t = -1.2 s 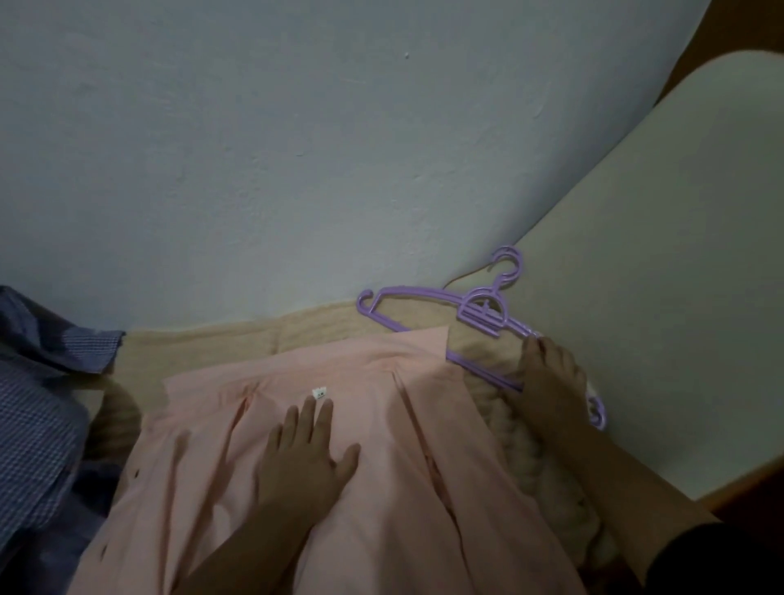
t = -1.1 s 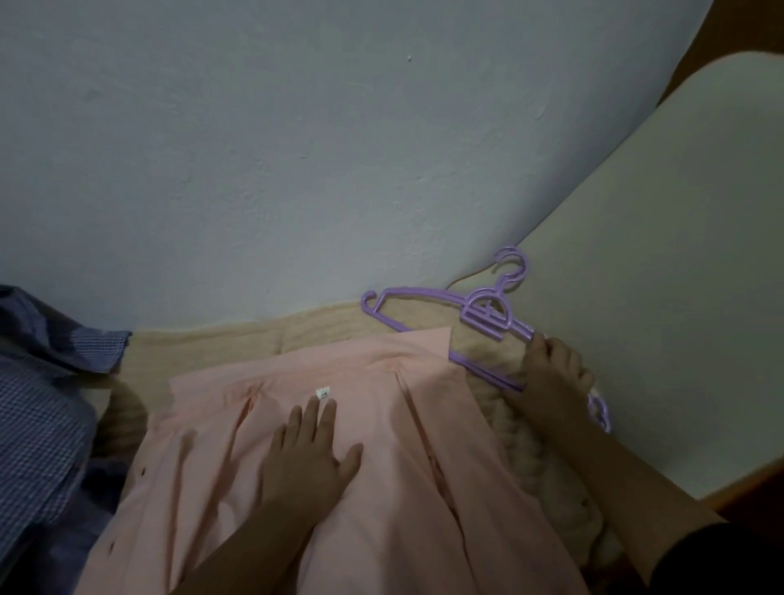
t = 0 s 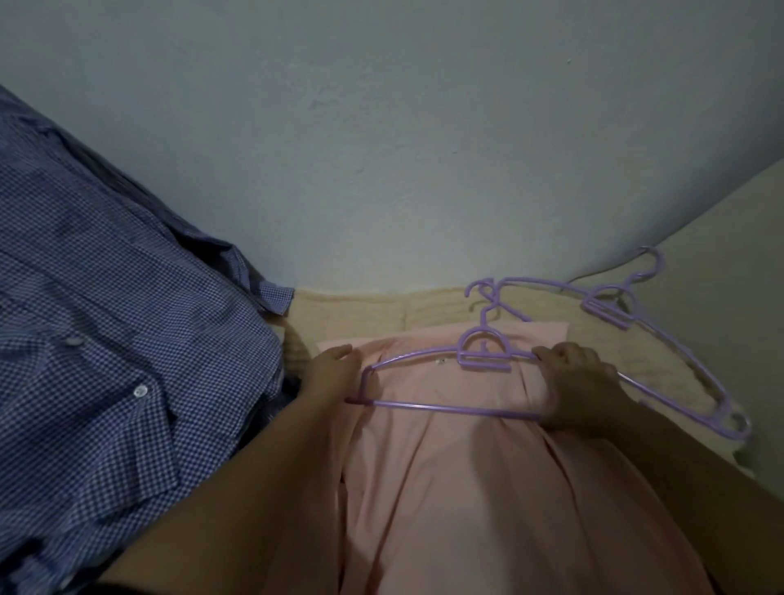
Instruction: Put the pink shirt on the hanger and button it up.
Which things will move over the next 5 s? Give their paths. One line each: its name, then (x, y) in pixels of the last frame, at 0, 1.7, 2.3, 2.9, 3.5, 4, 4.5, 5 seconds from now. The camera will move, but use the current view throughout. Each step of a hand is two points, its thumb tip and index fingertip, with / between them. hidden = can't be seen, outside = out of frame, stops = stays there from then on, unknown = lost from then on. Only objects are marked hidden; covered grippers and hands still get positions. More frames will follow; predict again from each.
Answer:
pink button-up shirt: (472, 491) (457, 469) (455, 469) (446, 461) (437, 474) (432, 462) (437, 464) (440, 468)
purple plastic hanger: (484, 358) (436, 368) (422, 363) (434, 342) stops
left hand: (361, 356)/(353, 352) (428, 419)/(410, 350) (409, 419)/(401, 346) (429, 386)/(391, 334) (399, 400)/(376, 404) (400, 385)/(375, 380) (430, 385)/(408, 371) (426, 389)/(414, 380)
right hand: (523, 413)/(531, 341) (535, 370)/(536, 366) (585, 351)/(561, 345) (486, 378)/(480, 360) (483, 383)/(464, 389) (439, 381)/(430, 366) (441, 379)/(435, 380) (442, 389)/(434, 393)

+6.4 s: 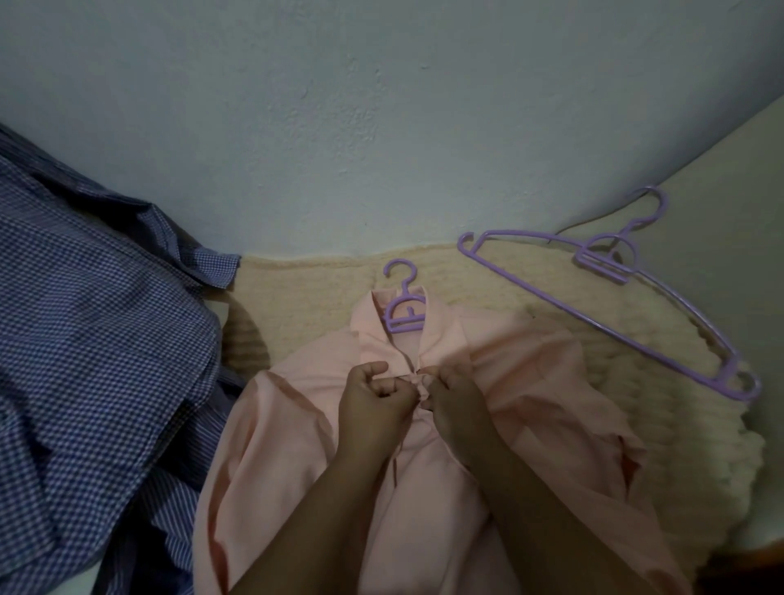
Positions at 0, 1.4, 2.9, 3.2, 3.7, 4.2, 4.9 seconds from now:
pink button-up shirt: (423, 460) (424, 463) (427, 518) (425, 525) stops
left hand: (411, 387)/(389, 369) (415, 389)/(418, 403) (387, 456)/(395, 481) (399, 451)/(405, 474) (407, 460)/(429, 453) (403, 440)/(408, 449) (414, 457)/(421, 460)
right hand: (422, 374)/(408, 379) (425, 370)/(419, 387) (430, 441)/(421, 438) (421, 441)/(406, 450) (421, 438)/(407, 440) (422, 440)/(404, 436) (428, 445)/(421, 430)

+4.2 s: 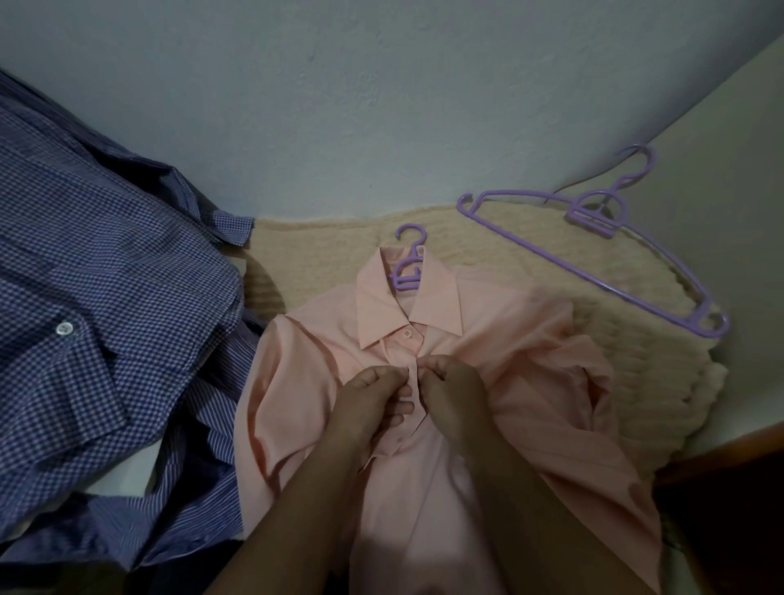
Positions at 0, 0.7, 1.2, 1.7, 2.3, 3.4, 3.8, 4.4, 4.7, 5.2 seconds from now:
pink button-up shirt: (424, 439) (424, 441) (424, 441) (423, 441) (420, 408) (431, 430) (432, 427) (427, 423) stops
left hand: (405, 371)/(409, 378) (414, 384)/(420, 387) (408, 382)/(408, 383) (404, 379)/(405, 392) (385, 325)/(387, 320) (399, 417)/(406, 418) (414, 403)/(400, 386) (407, 400)/(408, 416) (406, 409)/(419, 399) (408, 398)/(414, 402)
right hand: (421, 372)/(405, 369) (427, 376)/(421, 361) (425, 375)/(425, 366) (421, 377)/(427, 368) (426, 321)/(424, 297) (459, 410)/(450, 378) (445, 384)/(433, 387) (428, 402)/(417, 403) (426, 398)/(416, 386) (433, 391)/(414, 384)

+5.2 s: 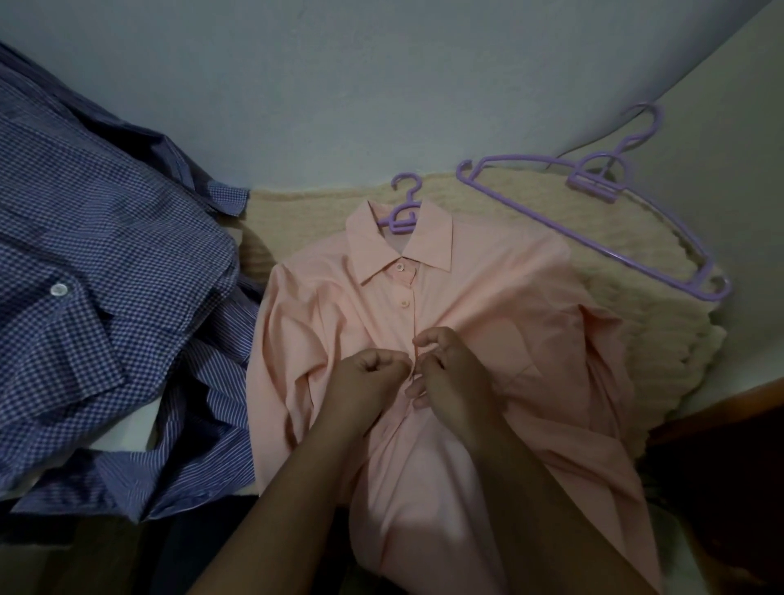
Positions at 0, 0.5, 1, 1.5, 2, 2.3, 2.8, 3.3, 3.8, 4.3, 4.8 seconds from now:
pink button-up shirt: (421, 386) (421, 385) (422, 389) (420, 382) (415, 360) (417, 364) (433, 402) (434, 386) (430, 365) (428, 340) (438, 344)
left hand: (404, 362)/(410, 366) (410, 358)/(416, 365) (417, 372)/(411, 374) (380, 346)/(375, 334) (359, 249)/(366, 256) (378, 297)/(384, 301) (377, 395)/(357, 351) (368, 377)/(358, 339) (384, 315)/(336, 286) (395, 246)/(360, 220) (409, 324)/(387, 276)
right hand: (429, 355)/(410, 347) (424, 350)/(421, 345) (419, 359)/(428, 348) (424, 340)/(426, 307) (429, 259)/(422, 257) (447, 298)/(443, 298) (508, 407)/(491, 397) (491, 360)/(482, 329) (448, 320)/(451, 334) (466, 242)/(460, 229) (455, 367)/(444, 340)

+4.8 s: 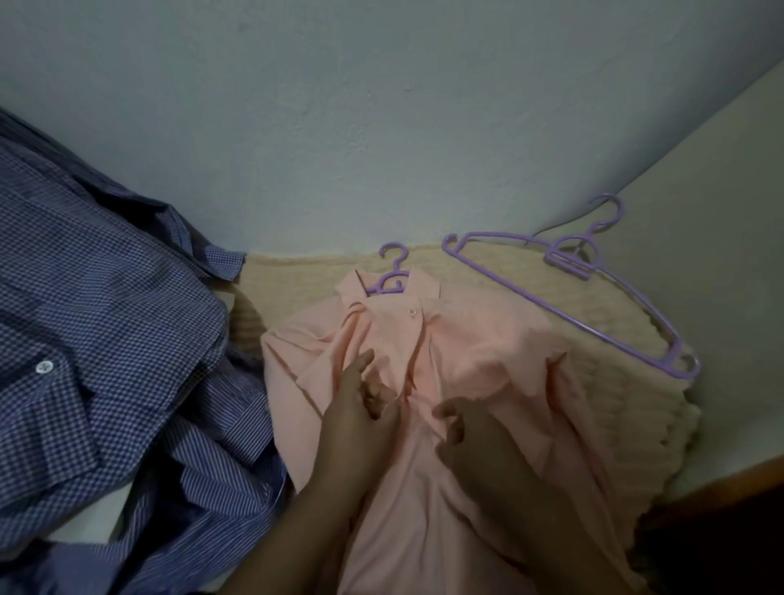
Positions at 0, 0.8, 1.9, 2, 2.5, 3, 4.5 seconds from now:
left hand: (394, 398)/(373, 349) (382, 406)/(369, 372) (398, 401)/(396, 433) (396, 397)/(396, 428) (382, 384)/(414, 392) (400, 397)/(391, 379) (406, 414)/(404, 407)
right hand: (439, 444)/(429, 415) (426, 385)/(421, 363) (422, 405)/(422, 390) (423, 399)/(423, 386) (415, 401)/(425, 385) (416, 403)/(423, 385) (420, 401)/(440, 370)

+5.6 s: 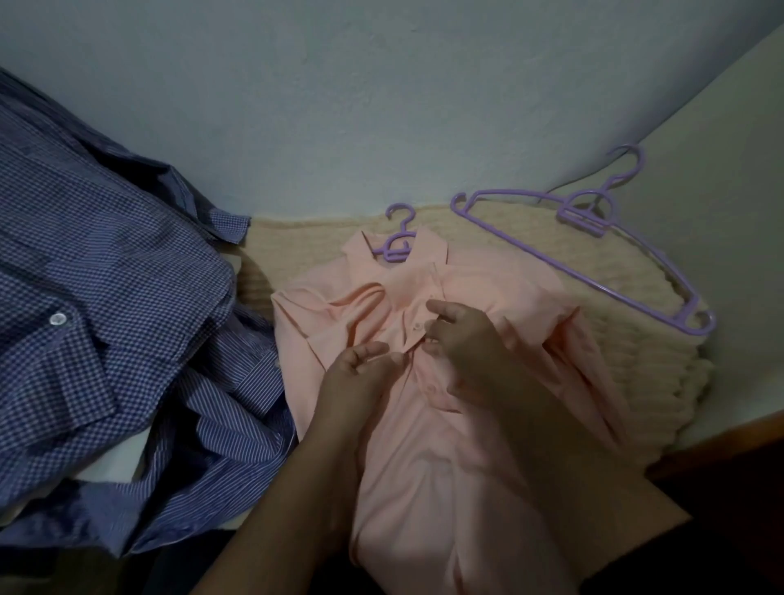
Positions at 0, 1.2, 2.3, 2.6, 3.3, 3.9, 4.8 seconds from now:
pink button-up shirt: (429, 386) (432, 403) (436, 413) (437, 413) (438, 412) (434, 384) (440, 383)
left hand: (405, 356)/(389, 350) (395, 430)/(371, 401) (398, 431)/(387, 402) (409, 443)/(389, 401) (424, 435)/(405, 390) (403, 354)/(391, 331) (403, 389)/(384, 355)
right hand: (425, 324)/(421, 308) (441, 413)/(443, 413) (433, 434)/(424, 431) (428, 438)/(413, 425) (440, 418)/(435, 412) (427, 343)/(413, 326) (462, 392)/(449, 335)

